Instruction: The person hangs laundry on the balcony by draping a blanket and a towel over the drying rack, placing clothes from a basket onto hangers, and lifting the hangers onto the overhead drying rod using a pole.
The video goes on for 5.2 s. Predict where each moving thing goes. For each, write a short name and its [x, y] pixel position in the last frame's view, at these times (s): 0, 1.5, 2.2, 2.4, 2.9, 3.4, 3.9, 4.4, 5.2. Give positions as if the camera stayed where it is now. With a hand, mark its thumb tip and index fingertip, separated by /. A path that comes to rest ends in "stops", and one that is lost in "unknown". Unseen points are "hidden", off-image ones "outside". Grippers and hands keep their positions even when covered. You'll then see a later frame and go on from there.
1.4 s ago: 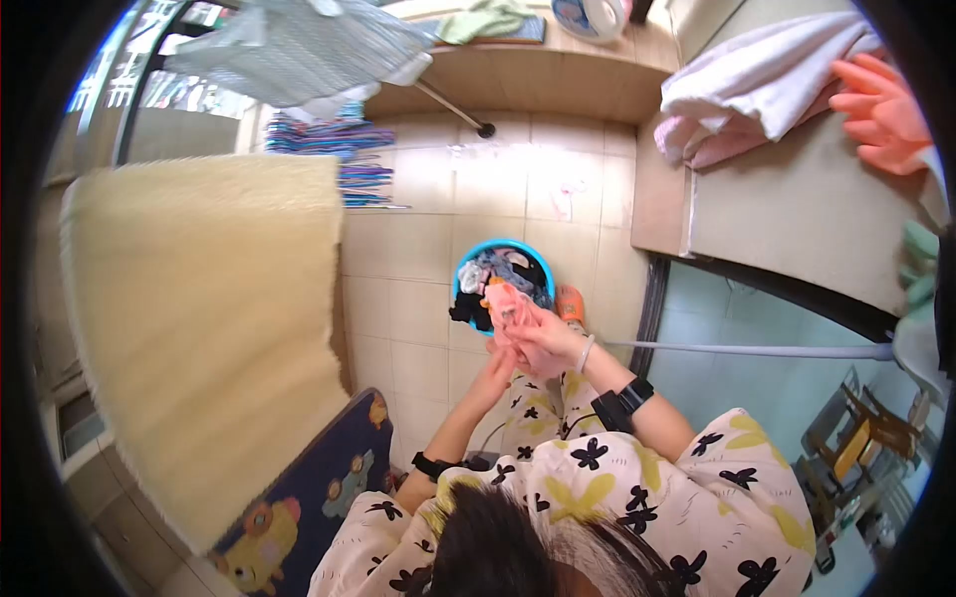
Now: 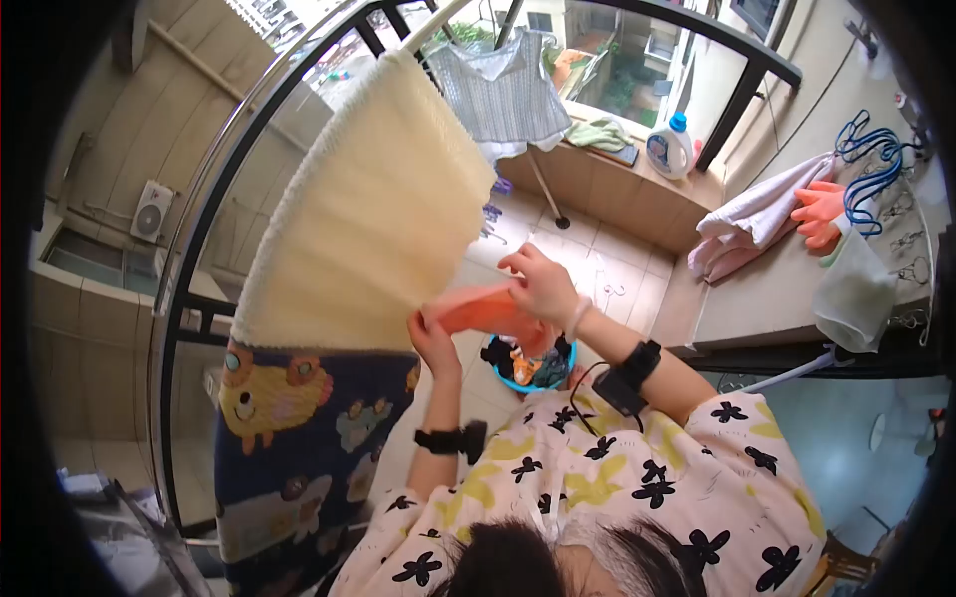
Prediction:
coral long-sleeved child's shirt: [487, 313] [506, 305] [512, 330] [514, 323] [490, 309] [457, 319] [437, 390] [470, 446] [469, 483]
light blue wire hanger: hidden hidden hidden hidden [571, 214] [395, 290] [378, 341] [399, 410] [440, 515]
left hand: [429, 310]/[428, 305] [474, 328]/[480, 325] [478, 325]/[483, 324] [481, 331]/[486, 331] [464, 308]/[470, 306] [380, 312]/[389, 301] [367, 388]/[372, 397] [413, 493]/[399, 495] [445, 521]/[395, 529]
right hand: [515, 285]/[504, 272] [488, 139]/[487, 136] [517, 151]/[519, 149] [547, 166]/[550, 164] [587, 211]/[584, 214] [462, 273]/[444, 270] [421, 330]/[404, 337] [460, 440]/[457, 442] [436, 486]/[437, 484]

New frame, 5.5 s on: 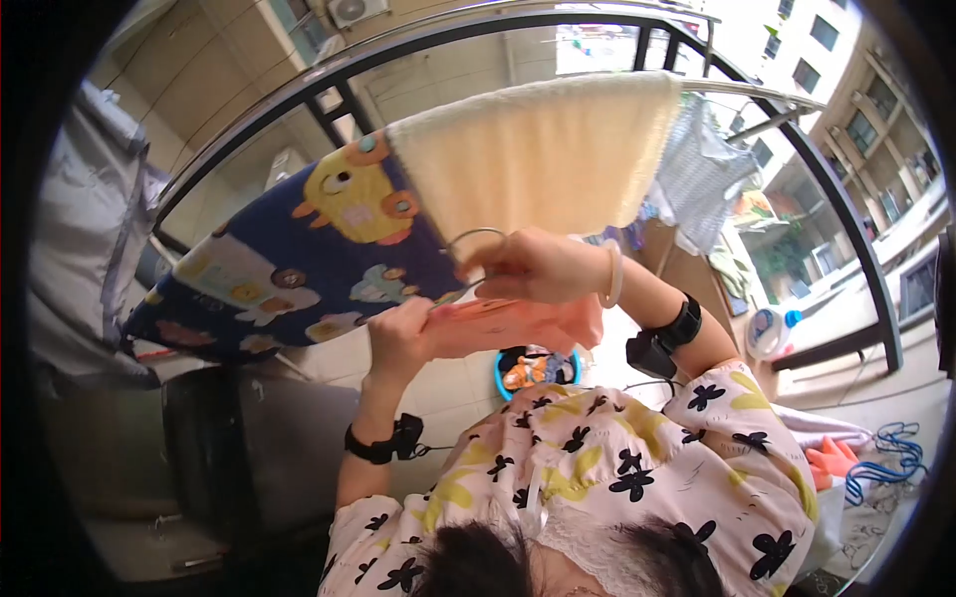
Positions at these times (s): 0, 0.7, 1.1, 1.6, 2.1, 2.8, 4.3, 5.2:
coral long-sleeved child's shirt: [508, 325] [476, 325] [509, 333] [518, 320] [708, 272] [682, 169] stops
light blue wire hanger: [475, 287] [435, 273] [444, 293] [514, 256] [713, 212] hidden hidden [714, 124]
black garment: [512, 358] [512, 358] [512, 358] [512, 358] [512, 358] [512, 358] [524, 396] [588, 323]
left hand: [445, 311]/[426, 321] [420, 320]/[403, 351] [439, 334]/[419, 355] [472, 304]/[441, 324] [461, 337]/[453, 343] [508, 315]/[503, 322] [536, 364]/[539, 363] [482, 285]/[471, 275]
right hand: [491, 295]/[475, 278] [543, 287]/[539, 262] [603, 227]/[587, 199] [589, 274]/[596, 272] [760, 228]/[767, 241] [716, 186]/[732, 182] [569, 350]/[560, 349] [697, 329]/[688, 331]

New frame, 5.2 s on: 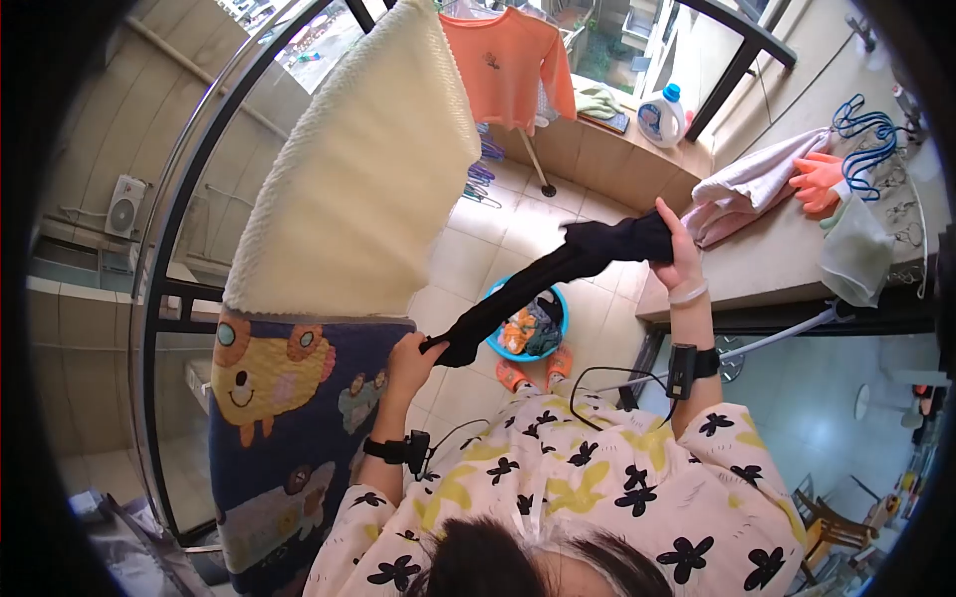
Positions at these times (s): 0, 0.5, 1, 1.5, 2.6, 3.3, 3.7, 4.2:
black garment: [545, 273] [491, 332] [430, 398] [383, 472] [389, 479] [424, 501] [465, 533] outside
left hand: [443, 345]/[425, 348] [480, 342]/[460, 339] [409, 403]/[397, 368] [339, 484]/[363, 438] [359, 510]/[370, 502] [413, 526]/[410, 517] [526, 541]/[491, 528] outside
right hand: [659, 203]/[653, 212] [545, 323]/[550, 246] [405, 350]/[385, 397] [367, 468]/[372, 484] [395, 503]/[396, 492] [460, 482]/[413, 475] [460, 500]/[454, 517] outside

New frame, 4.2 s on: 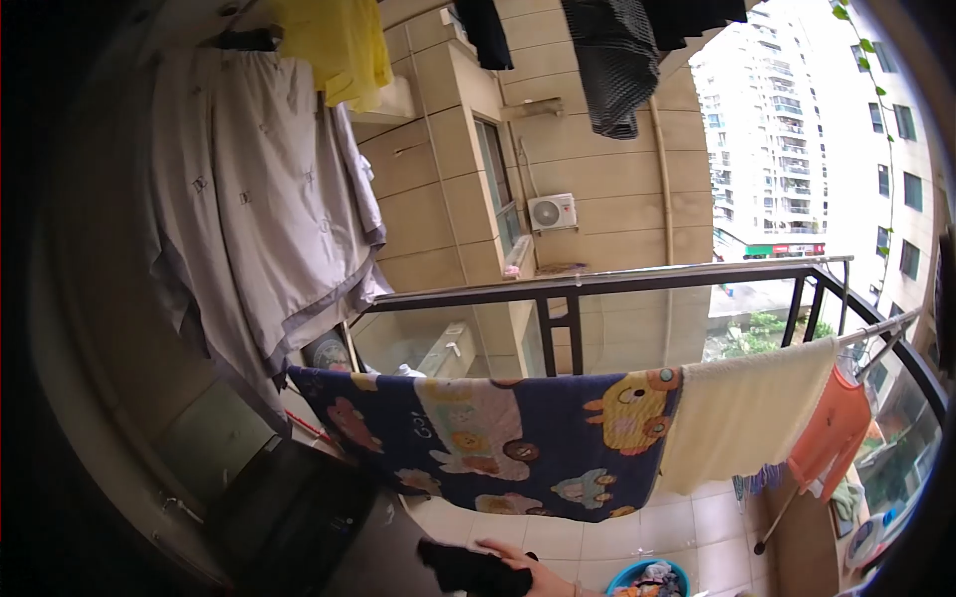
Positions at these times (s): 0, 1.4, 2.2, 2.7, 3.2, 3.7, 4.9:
black garment: [475, 572] [479, 564] [467, 530] [434, 521] [452, 522] [500, 531] [638, 533]
left hand: [491, 558]/[509, 556] [473, 561]/[467, 553] [453, 548]/[461, 526] [454, 517]/[453, 516] [466, 511]/[465, 507] [469, 528]/[464, 525] [600, 531]/[603, 512]
right hand: outside/[482, 568] [497, 537]/[469, 548] [420, 569]/[424, 564] [417, 554]/[418, 552] [436, 544]/[437, 540] [512, 515]/[527, 512] [723, 516]/[713, 513]

